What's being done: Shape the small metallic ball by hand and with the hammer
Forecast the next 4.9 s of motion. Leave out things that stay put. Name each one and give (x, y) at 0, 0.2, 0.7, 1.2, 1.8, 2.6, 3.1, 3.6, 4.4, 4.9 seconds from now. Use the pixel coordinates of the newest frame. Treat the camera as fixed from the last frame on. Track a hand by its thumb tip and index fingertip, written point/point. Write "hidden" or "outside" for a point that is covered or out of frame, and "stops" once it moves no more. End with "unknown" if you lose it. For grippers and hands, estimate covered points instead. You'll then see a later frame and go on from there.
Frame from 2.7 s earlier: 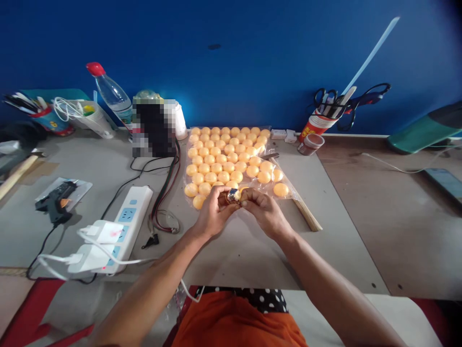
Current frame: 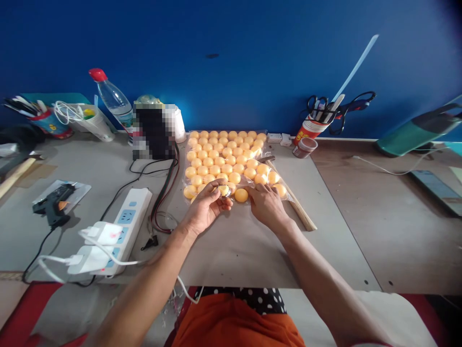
small metallic ball: (224, 191) (225, 192) (233, 201) (235, 205) (235, 205) (234, 203) (234, 201) stops
left hand: (222, 190)/(225, 183) (222, 190)/(228, 183) (234, 207)/(235, 190) (237, 212)/(239, 197) (236, 212)/(238, 197) (236, 209)/(237, 196) (235, 208)/(237, 194) (235, 208)/(237, 195) (235, 209)/(238, 195) (233, 202)/(235, 189)
right hand: (251, 196)/(246, 193) (252, 194)/(247, 182) (253, 192)/(244, 181) (252, 192)/(248, 187) (254, 190)/(251, 186) (258, 191)/(254, 189) (258, 191)/(254, 189) (258, 190)/(253, 189) (258, 190)/(255, 190) (257, 188)/(258, 195)

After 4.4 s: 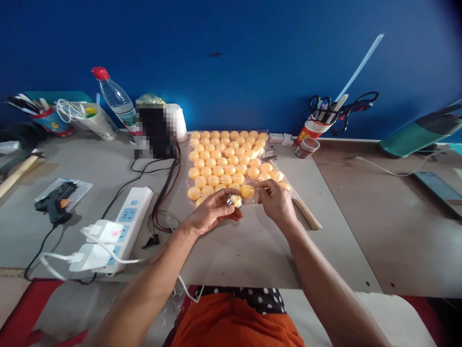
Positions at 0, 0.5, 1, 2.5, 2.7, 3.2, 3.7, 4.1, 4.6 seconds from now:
left hand: (237, 208)/(240, 194) (235, 201)/(237, 189) (234, 198)/(236, 190) (239, 200)/(237, 190) (239, 201)/(236, 190) (240, 201)/(236, 190) (241, 201)/(236, 190) (240, 201)/(237, 190) (237, 197)/(237, 190)
right hand: (260, 189)/(257, 190) (259, 188)/(260, 194) (243, 201)/(244, 201) (241, 203)/(241, 206) (241, 203)/(242, 205) (240, 204)/(241, 206) (238, 202)/(242, 203) stops

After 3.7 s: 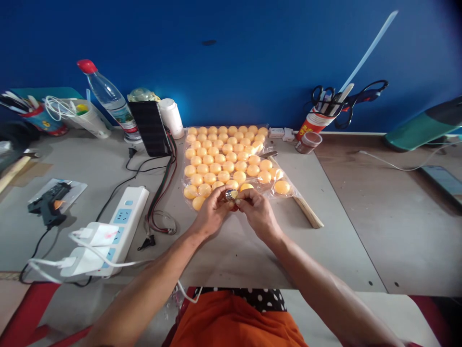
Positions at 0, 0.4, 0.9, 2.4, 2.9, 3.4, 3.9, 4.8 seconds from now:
left hand: (238, 201)/(234, 189) (238, 200)/(235, 189) (234, 196)/(235, 189) (224, 190)/(228, 185) (226, 197)/(230, 186) (230, 198)/(232, 187) (232, 200)/(234, 189) (237, 204)/(236, 190)
right hand: (236, 201)/(240, 202) (234, 200)/(242, 199) (235, 202)/(241, 200) (251, 192)/(243, 179) (252, 188)/(248, 184) (256, 184)/(251, 184) (247, 193)/(245, 189) (238, 204)/(238, 203)

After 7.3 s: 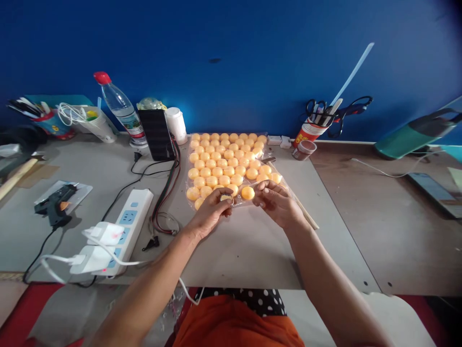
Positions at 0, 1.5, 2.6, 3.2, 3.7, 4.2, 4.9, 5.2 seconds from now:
small metallic ball: (227, 199) (227, 203) (228, 194) (228, 196) (214, 186) (210, 184) stops
small wooden-handled hammer: (292, 195) (288, 196) (288, 195) (291, 181) (254, 194) (248, 198) stops
left hand: (236, 199)/(232, 194) (239, 211)/(233, 203) (231, 199)/(231, 182) (234, 202)/(232, 187) (223, 191)/(216, 178) (219, 188)/(213, 176) (218, 187)/(212, 180) (204, 179)/(211, 175)
right hand: (263, 189)/(262, 191) (283, 189)/(282, 185) (283, 189)/(282, 186) (283, 179)/(279, 173) (254, 200)/(251, 202) (249, 204)/(250, 207) stops

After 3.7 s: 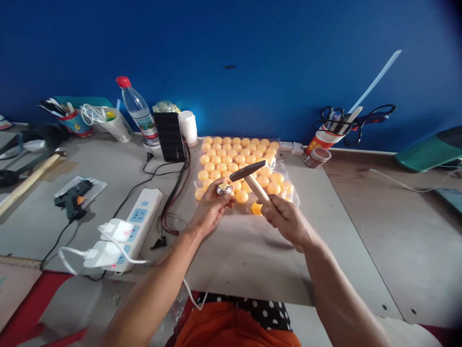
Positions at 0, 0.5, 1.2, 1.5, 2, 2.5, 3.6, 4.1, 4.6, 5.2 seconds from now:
small metallic ball: (224, 190) (220, 187) (216, 187) (217, 189) (224, 193) (219, 192) (221, 189) (229, 197) (229, 198) (228, 191)
small wooden-handled hammer: (266, 200) (259, 204) (258, 204) (257, 204) (272, 202) (270, 203) (307, 187) (306, 196) (304, 204) (304, 204)
left hand: (233, 195)/(226, 182) (229, 193)/(223, 180) (229, 191)/(222, 183) (215, 182)/(221, 178) (217, 184)/(226, 185) (212, 179)/(223, 187) (214, 179)/(225, 179) (235, 206)/(235, 189) (238, 205)/(234, 189) (239, 201)/(231, 186)
right hand: (265, 207)/(261, 208) (259, 210)/(259, 213) (259, 211)/(260, 214) (258, 212)/(259, 214) (266, 206)/(260, 205) (262, 209)/(261, 213) (301, 187)/(298, 188) (302, 193)/(303, 184) (299, 187)/(297, 177) (261, 204)/(251, 198)

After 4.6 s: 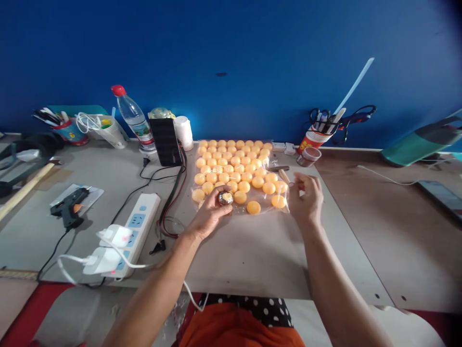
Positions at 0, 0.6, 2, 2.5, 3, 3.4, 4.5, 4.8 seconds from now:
small metallic ball: (225, 199) (224, 193) (219, 193) (216, 191) (214, 189) (212, 187) stops
orange ping-pong ball: hidden hidden (182, 186) (182, 186) (192, 178) (238, 205) hidden hidden
left hand: (234, 205)/(230, 190) (235, 201)/(227, 187) (227, 197)/(220, 186) unknown
right hand: (292, 185)/(289, 176) (257, 203)/(247, 198) (254, 198)/(247, 196) (200, 182)/(193, 171) (189, 186)/(178, 178) (232, 211)/(222, 199) (235, 203)/(230, 201) (240, 197)/(237, 195)

